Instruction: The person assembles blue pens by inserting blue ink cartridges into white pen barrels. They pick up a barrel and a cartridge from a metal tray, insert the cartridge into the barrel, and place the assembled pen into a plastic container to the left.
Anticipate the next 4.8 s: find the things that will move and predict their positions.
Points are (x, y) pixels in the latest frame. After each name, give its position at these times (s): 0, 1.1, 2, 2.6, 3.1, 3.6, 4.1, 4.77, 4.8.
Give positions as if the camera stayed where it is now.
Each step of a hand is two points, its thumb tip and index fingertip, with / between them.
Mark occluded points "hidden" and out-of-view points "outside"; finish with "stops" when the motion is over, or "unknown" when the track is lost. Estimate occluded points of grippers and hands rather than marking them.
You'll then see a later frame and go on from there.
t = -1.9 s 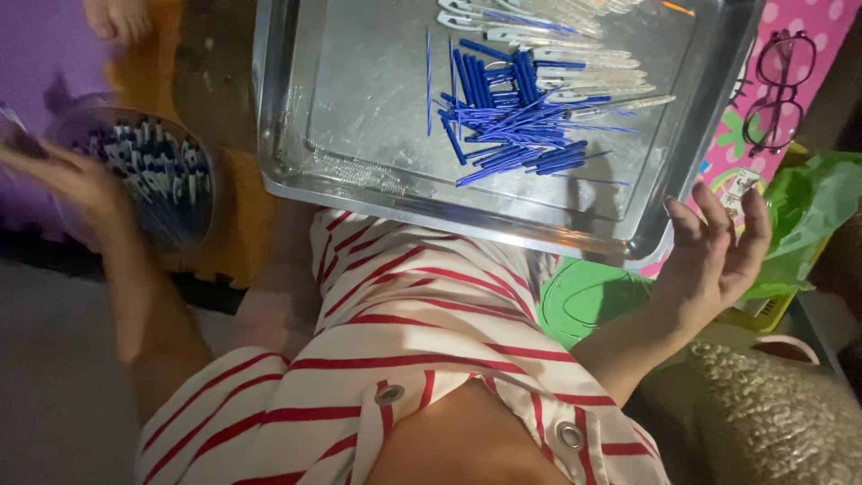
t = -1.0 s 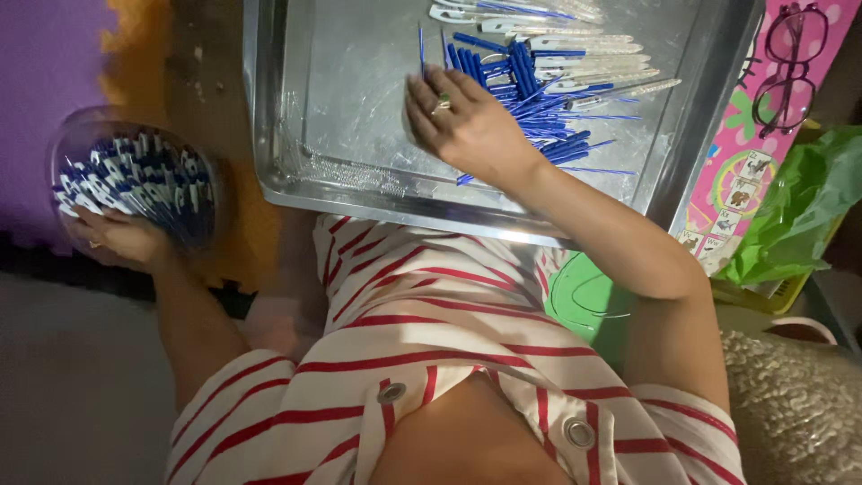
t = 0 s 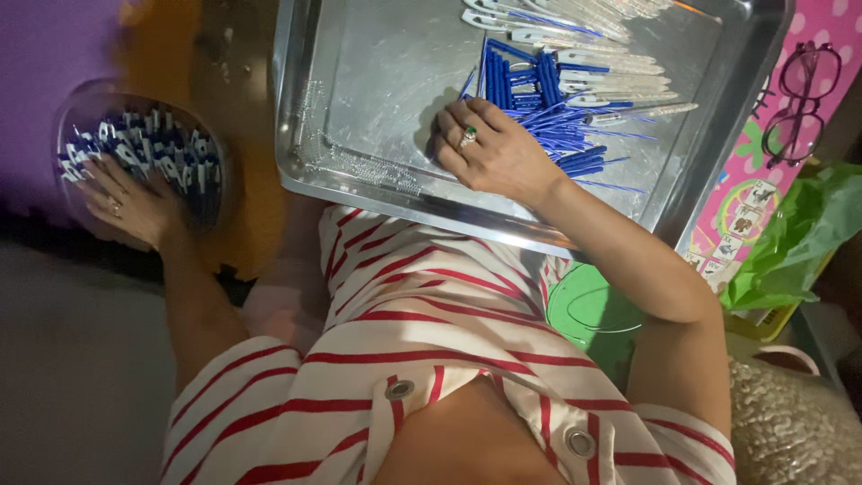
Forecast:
clear pen barrel with white clip: hidden hidden hidden hidden outside (507, 133) (562, 215) (568, 201) (567, 200)
thin blue ink cartridge: (466, 86) (624, 203) (732, 247) (657, 227) (629, 223) (641, 218) (650, 218) (606, 198) (612, 197)
left hand: (145, 168)/(97, 157) (431, 146)/(442, 123) (622, 223)/(641, 213) (459, 17)/(457, 23) outside (512, 126)/(500, 73) (588, 231)/(610, 206) (573, 215)/(615, 172) (566, 211)/(601, 176)
right hand: (436, 139)/(442, 139) (646, 206)/(649, 201) (718, 250)/(707, 243) (660, 221)/(657, 215) (645, 215)/(640, 211) (658, 207)/(650, 201) (680, 216)/(668, 205) (576, 195)/(579, 189) (577, 194)/(580, 187)

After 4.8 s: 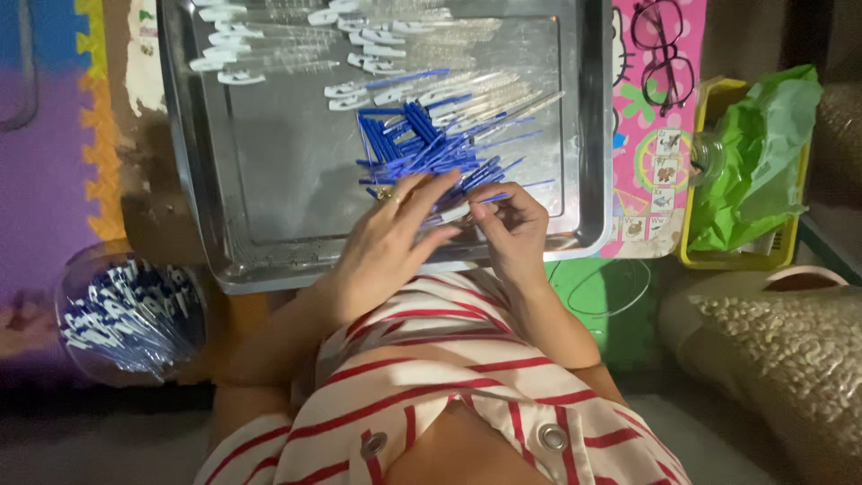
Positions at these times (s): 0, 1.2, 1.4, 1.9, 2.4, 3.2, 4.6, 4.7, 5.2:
clear pen barrel with white clip: (444, 217) (476, 326) (474, 327) (481, 324) (484, 324) (485, 331) (429, 328) (431, 336) (425, 327)
thin blue ink cartridge: hidden hidden hidden hidden hidden hidden (403, 180) (319, 225) (315, 206)
left hand: (451, 226)/(462, 188) (475, 329)/(495, 308) (475, 335)/(495, 317) (477, 330)/(496, 311) (479, 331)/(496, 314) (481, 338)/(501, 321) (436, 333)/(445, 309) (440, 342)/(451, 319) (433, 340)/(444, 316)
right hand: (468, 206)/(472, 199) (422, 204)/(418, 200) (380, 197)/(371, 191) (380, 221)/(378, 213) (381, 248)/(372, 236) (444, 218)/(433, 205) (410, 184)/(402, 181) (329, 214)/(317, 215) (314, 215)/(295, 220)

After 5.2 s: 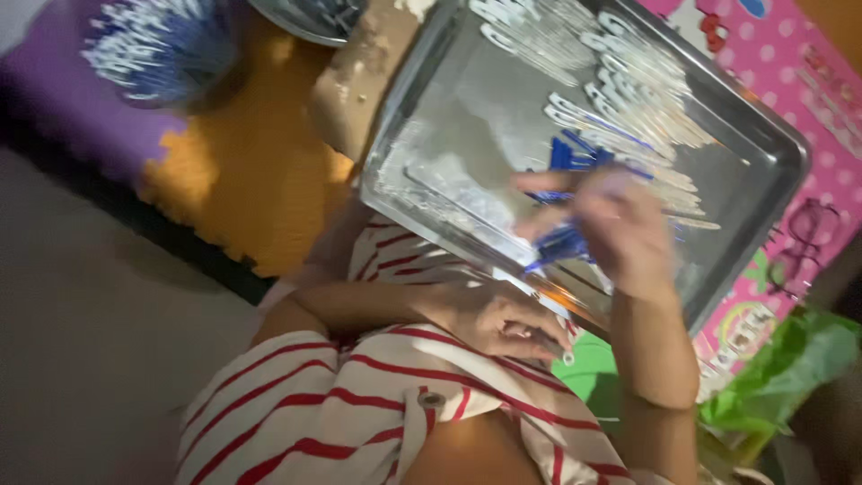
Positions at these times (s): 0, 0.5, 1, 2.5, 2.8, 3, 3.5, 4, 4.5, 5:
clear pen barrel with white clip: (550, 345) (592, 286) (567, 264) (588, 366) (568, 313) (561, 299) (560, 297) (500, 213) (504, 211) (589, 240)
thin blue ink cartridge: (566, 197) (697, 299) (560, 279) hidden (557, 325) (552, 316) (551, 312) (525, 264) (502, 221) hidden
left hand: (549, 360)/(578, 347) (596, 302)/(621, 279) (582, 238)/(595, 236) (588, 373)/(621, 371) (576, 288)/(611, 293) (569, 271)/(608, 277) (566, 263)/(597, 284) (489, 205)/(528, 216) (503, 195)/(535, 197) (617, 272)/(624, 255)
right hand: (558, 203)/(535, 196) (728, 307)/(717, 293) (608, 269)/(618, 259) (465, 218)/(473, 222) (467, 224)/(479, 218) (468, 218)/(473, 212) (476, 212)/(480, 214) (530, 242)/(525, 236) (575, 236)/(572, 235) (582, 287)/(594, 266)

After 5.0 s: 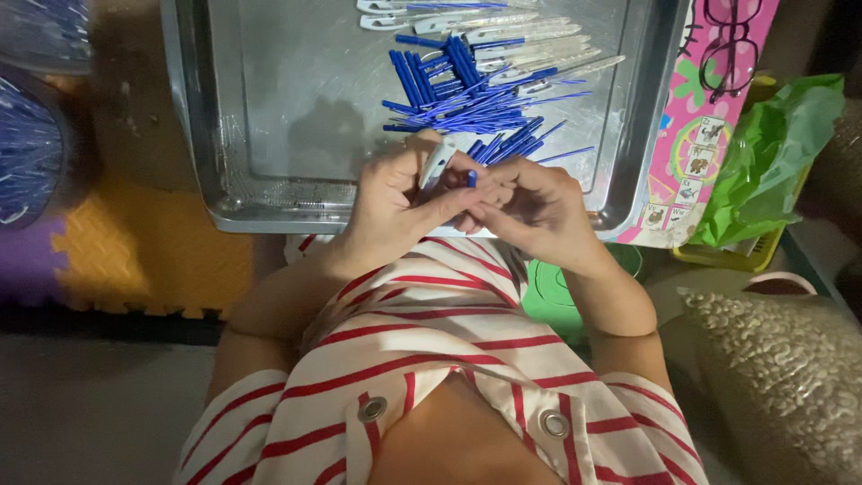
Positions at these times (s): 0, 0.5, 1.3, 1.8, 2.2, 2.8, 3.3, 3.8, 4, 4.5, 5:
clear pen barrel with white clip: (435, 170) (449, 200) (395, 192) (373, 153) (393, 171) (460, 190) (496, 207) (503, 231) (505, 229) (522, 213) (523, 205)
blue pen plunger tube: (471, 179) (487, 200) (490, 173) (482, 152) (522, 133) (547, 146) (567, 164) (579, 189) (578, 189) (592, 160) (583, 156)
left hand: (479, 192)/(481, 167) (477, 211)/(473, 211) (426, 207)/(431, 199) (398, 172)/(406, 157) (398, 190)/(423, 149) (450, 180)/(502, 157) (490, 199)/(522, 226) (504, 233)/(561, 220) (507, 230)/(559, 218) (529, 208)/(578, 206) (528, 203)/(572, 205)
right hand: (466, 216)/(468, 189) (487, 205)/(489, 188) (499, 177)/(515, 163) (494, 150)/(509, 140) (551, 123)/(562, 108) (565, 139)/(581, 128) (574, 161)/(588, 143) (583, 187)/(589, 169) (577, 188)/(590, 170) (617, 175)/(621, 131) (606, 178)/(603, 154)

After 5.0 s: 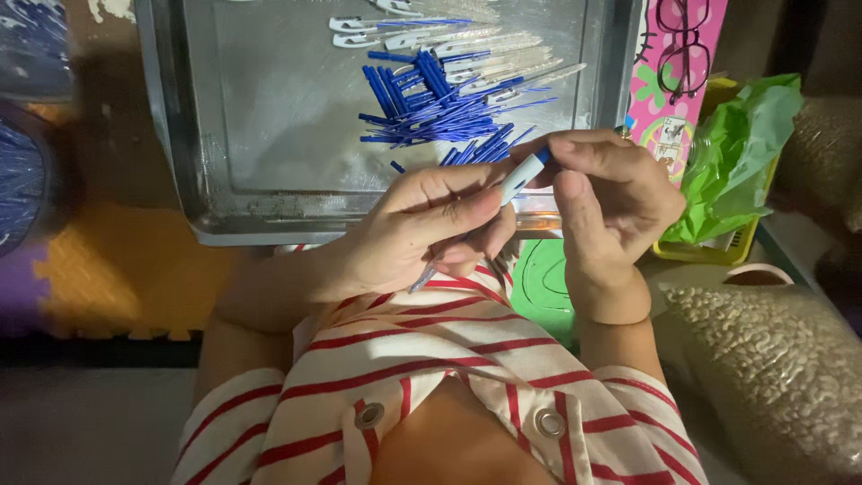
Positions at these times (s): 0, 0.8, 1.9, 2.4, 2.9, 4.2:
clear pen barrel with white clip: (492, 205) (485, 196) (482, 178) (529, 139) (521, 136) (550, 212)
blue pen plunger tube: (543, 156) (532, 140) (512, 151) (600, 85) (571, 88) (625, 174)
left hand: (495, 201)/(537, 202) (464, 182)/(521, 160) (458, 172)/(510, 168) (455, 164)/(479, 169) (476, 186)/(473, 214) (528, 246)/(548, 239)
right hand: (566, 175)/(563, 154) (478, 216)/(541, 108) (456, 195)/(486, 112) (516, 134)/(536, 102) (520, 126)/(511, 82) (643, 175)/(620, 162)

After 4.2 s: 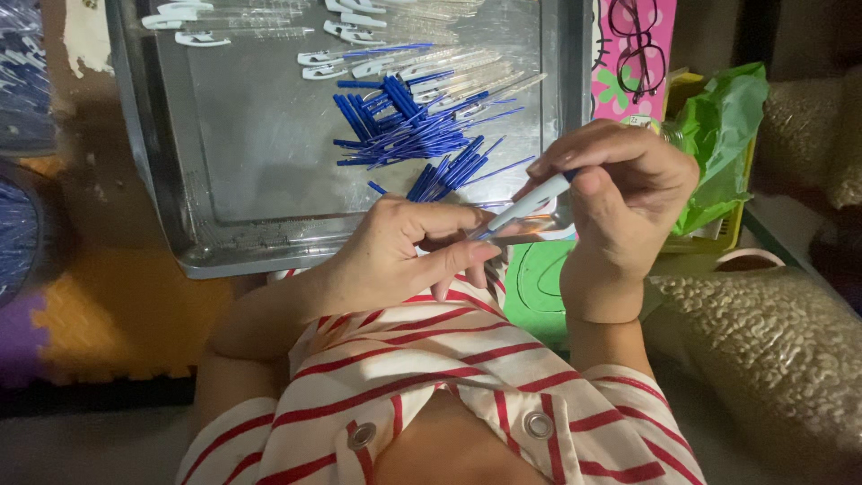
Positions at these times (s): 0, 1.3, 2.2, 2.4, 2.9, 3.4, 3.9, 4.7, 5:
clear pen barrel with white clip: (506, 217) (511, 216) (496, 171) (486, 170) (479, 159) (496, 161) (479, 166) (478, 184) (485, 194)
thin blue ink cartridge: (488, 232) (485, 231) hidden hidden hidden hidden hidden hidden (463, 215)
blue pen plunger tube: (570, 175) (581, 174) (537, 139) (529, 140) (520, 131) (516, 137) (513, 120) (512, 142) (535, 145)
left hand: (489, 251)/(510, 242) (489, 253)/(506, 239) (472, 191)/(478, 177) (469, 185)/(472, 172) (445, 180)/(443, 155) (417, 123)/(443, 95) (448, 222)/(444, 200) (448, 230)/(448, 222) (440, 246)/(447, 231)
right hand: (583, 174)/(565, 164) (630, 179)/(600, 142) (460, 189)/(490, 104) (466, 197)/(472, 119) (467, 167)/(468, 102) (501, 162)/(477, 182) (459, 163)/(457, 132) (455, 183)/(444, 137) (545, 149)/(506, 135)

